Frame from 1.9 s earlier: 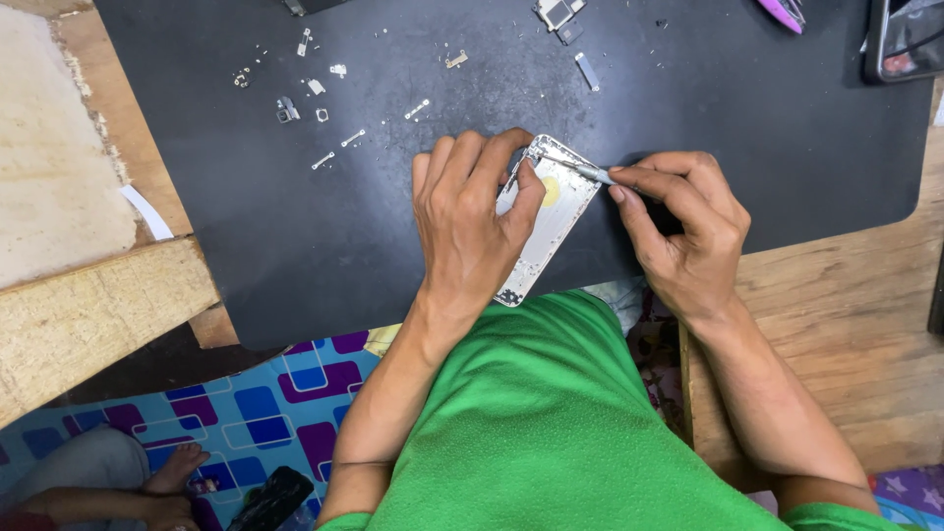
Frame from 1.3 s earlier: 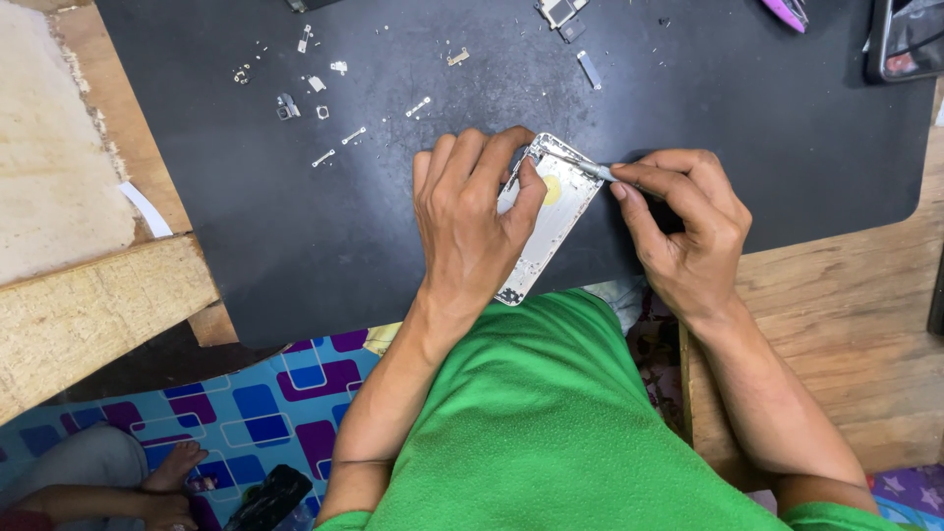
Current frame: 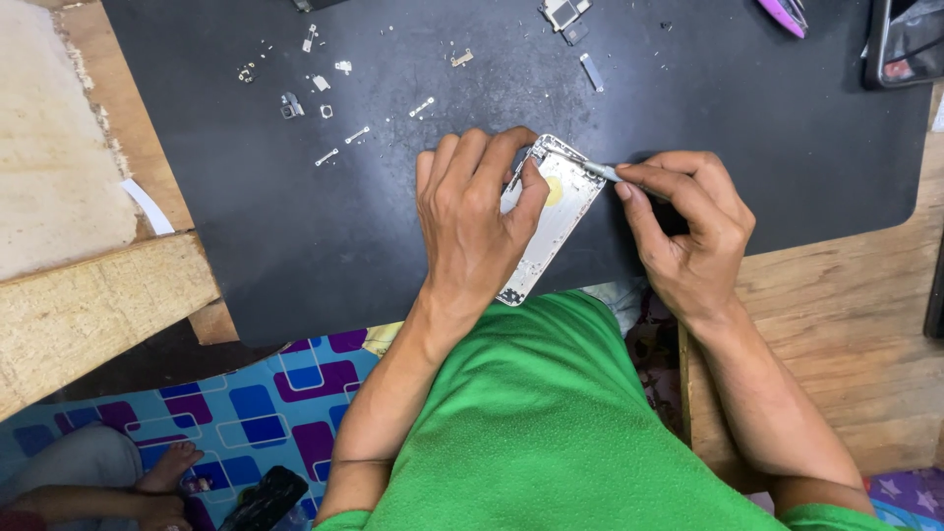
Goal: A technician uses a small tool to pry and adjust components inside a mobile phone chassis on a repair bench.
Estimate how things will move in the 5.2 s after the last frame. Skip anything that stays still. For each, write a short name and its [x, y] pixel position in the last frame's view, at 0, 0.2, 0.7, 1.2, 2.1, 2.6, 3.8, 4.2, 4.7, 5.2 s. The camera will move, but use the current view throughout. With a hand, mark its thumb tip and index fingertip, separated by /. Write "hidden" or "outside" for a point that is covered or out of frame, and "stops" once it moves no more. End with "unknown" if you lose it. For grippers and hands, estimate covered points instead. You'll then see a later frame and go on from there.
silver precision screwdriver with red cap: [619, 177] [645, 166] [650, 159] [645, 167] [617, 182] [615, 183] stops
right hand: [622, 176]/[620, 166] [649, 166]/[647, 156] [656, 155]/[651, 148] [651, 164]/[650, 154] [623, 180]/[618, 170] [620, 181]/[616, 168] [607, 180]/[613, 168] [602, 176]/[621, 171] [605, 173]/[619, 173] [590, 177]/[623, 166]

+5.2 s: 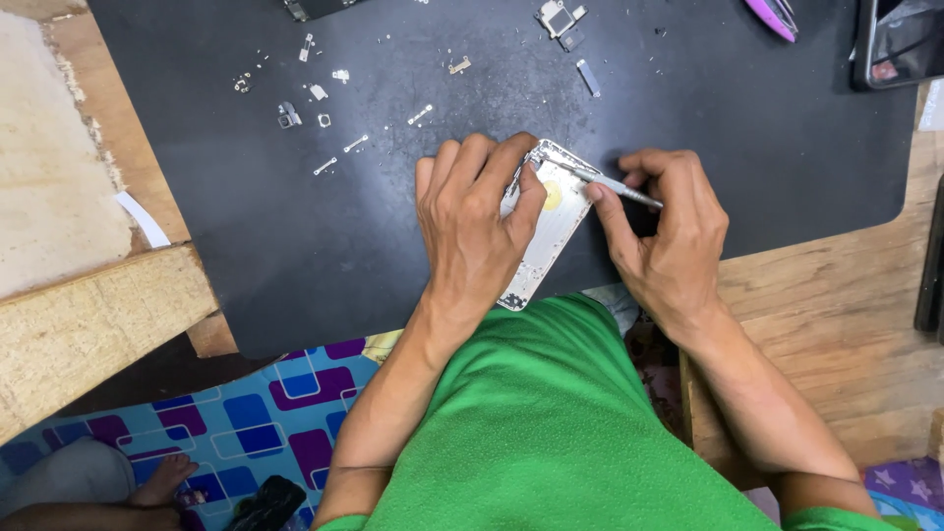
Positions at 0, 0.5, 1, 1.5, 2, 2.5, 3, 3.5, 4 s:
right hand: [590, 181]/[622, 170] [589, 181]/[616, 173] [595, 176]/[617, 179] [594, 176]/[617, 182] [620, 186]/[632, 188] [614, 186]/[630, 188] [616, 187]/[629, 189] [598, 196]/[609, 195] [598, 195]/[608, 193]

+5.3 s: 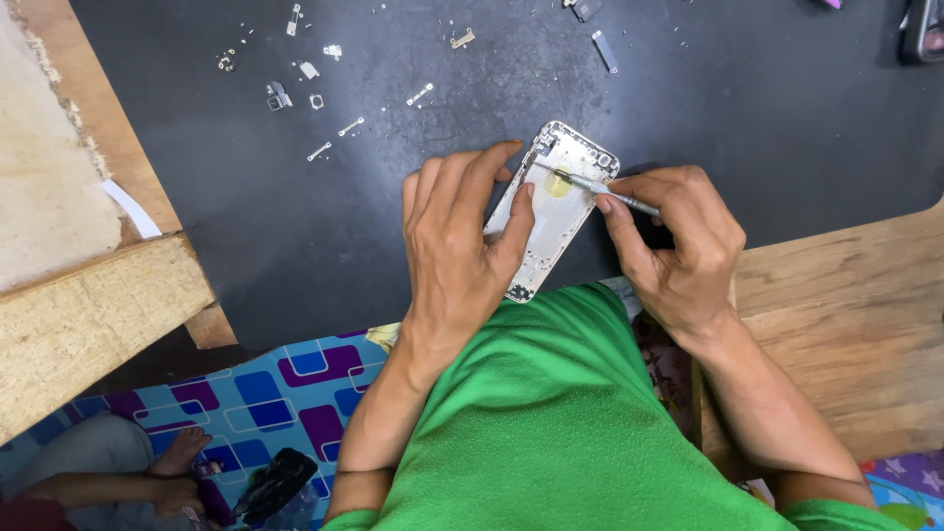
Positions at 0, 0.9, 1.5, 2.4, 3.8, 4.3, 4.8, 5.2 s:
silver precision screwdriver with red cap: [606, 192] [607, 193] [606, 192] [610, 190] [609, 187] [611, 192] [607, 207] [602, 212]
left hand: [528, 185]/[519, 147] [527, 175]/[529, 142] [527, 174]/[532, 142] [527, 165]/[531, 129] [523, 168]/[527, 135] [524, 163]/[528, 136] [532, 168]/[522, 156] [532, 160]/[524, 155]
right hand: [601, 191]/[613, 181] [601, 192]/[612, 185] [599, 191]/[611, 186] [602, 188]/[616, 183] [606, 187]/[617, 187] [611, 192]/[623, 190] [603, 203]/[614, 203] [601, 209]/[612, 209]

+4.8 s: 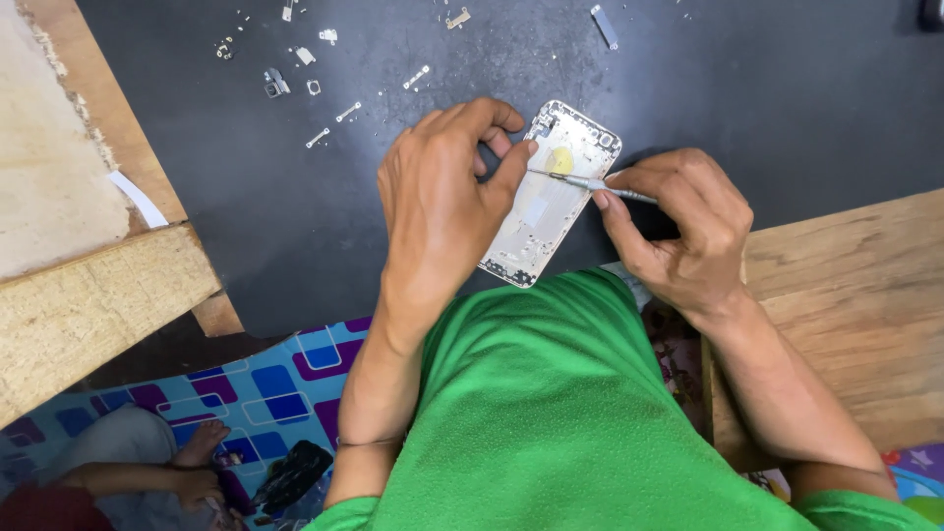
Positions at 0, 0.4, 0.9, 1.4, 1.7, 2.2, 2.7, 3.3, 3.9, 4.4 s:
silver phone chassis: [547, 195] [546, 195] [546, 196] [546, 195] [546, 195] [547, 196] [546, 196] [532, 200] [528, 202] [544, 192]
right hand: [603, 182]/[614, 182] [600, 189]/[612, 188] [589, 195]/[606, 194] [592, 199]/[607, 197] [589, 196]/[605, 192] [589, 196]/[605, 195] [592, 194]/[607, 193] [606, 186]/[619, 192] [608, 171]/[617, 172] [604, 171]/[615, 166]

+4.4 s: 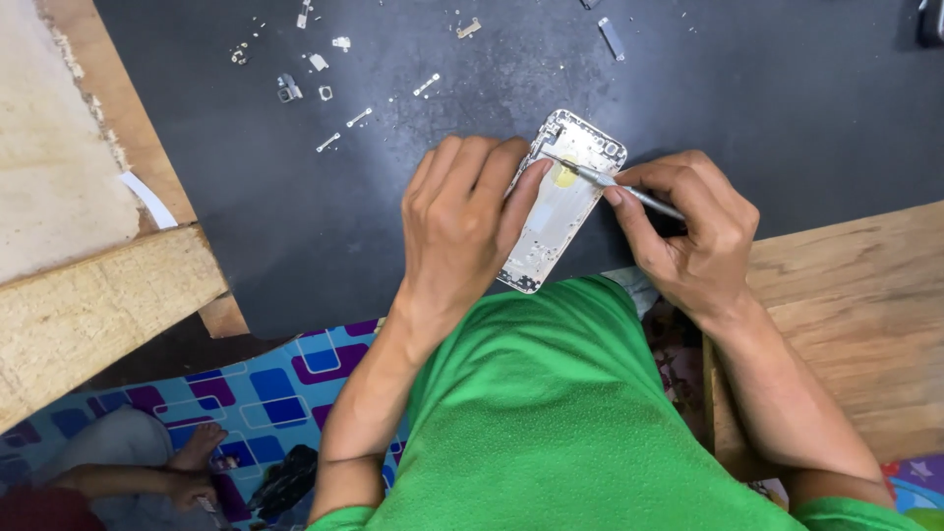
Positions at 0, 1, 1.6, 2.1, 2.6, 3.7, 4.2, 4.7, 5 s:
silver phone chassis: [552, 202] [557, 197] [543, 207] [527, 207] [518, 208] [519, 208] [522, 206] [526, 206] [518, 210]
silver precision screwdriver with red cap: [617, 184] [616, 186] [708, 113] [649, 127] stops
left hand: [545, 161]/[524, 152] [533, 167]/[523, 163] [534, 214]/[506, 178] [542, 258]/[498, 186] [544, 251]/[493, 184] [515, 210]/[498, 182] [508, 167]/[505, 188] [511, 168]/[507, 183] [501, 187]/[496, 180]
right hand: [610, 182]/[620, 177] [613, 182]/[621, 178] [712, 123]/[730, 116] [542, 191]/[527, 178] [533, 159]/[531, 143] [549, 146]/[551, 136] [559, 142]/[564, 131] [543, 163]/[547, 160] [542, 161]/[548, 149]

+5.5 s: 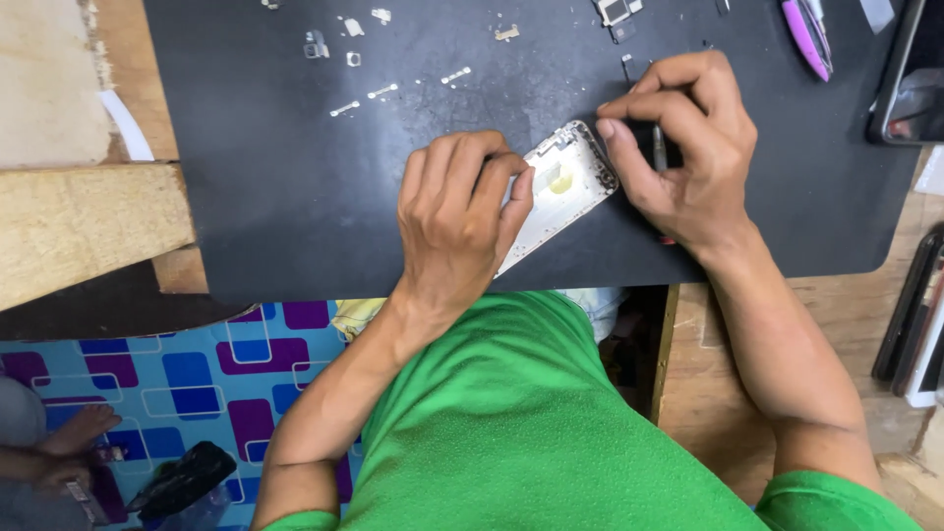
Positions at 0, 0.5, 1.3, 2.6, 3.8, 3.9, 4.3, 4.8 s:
right hand: [609, 108]/[613, 109] [616, 102]/[618, 102] [603, 112]/[608, 111] [566, 139]/[564, 133] [631, 81]/[641, 68] [627, 86]/[638, 73] [623, 92]/[634, 74] [602, 107]/[605, 89]

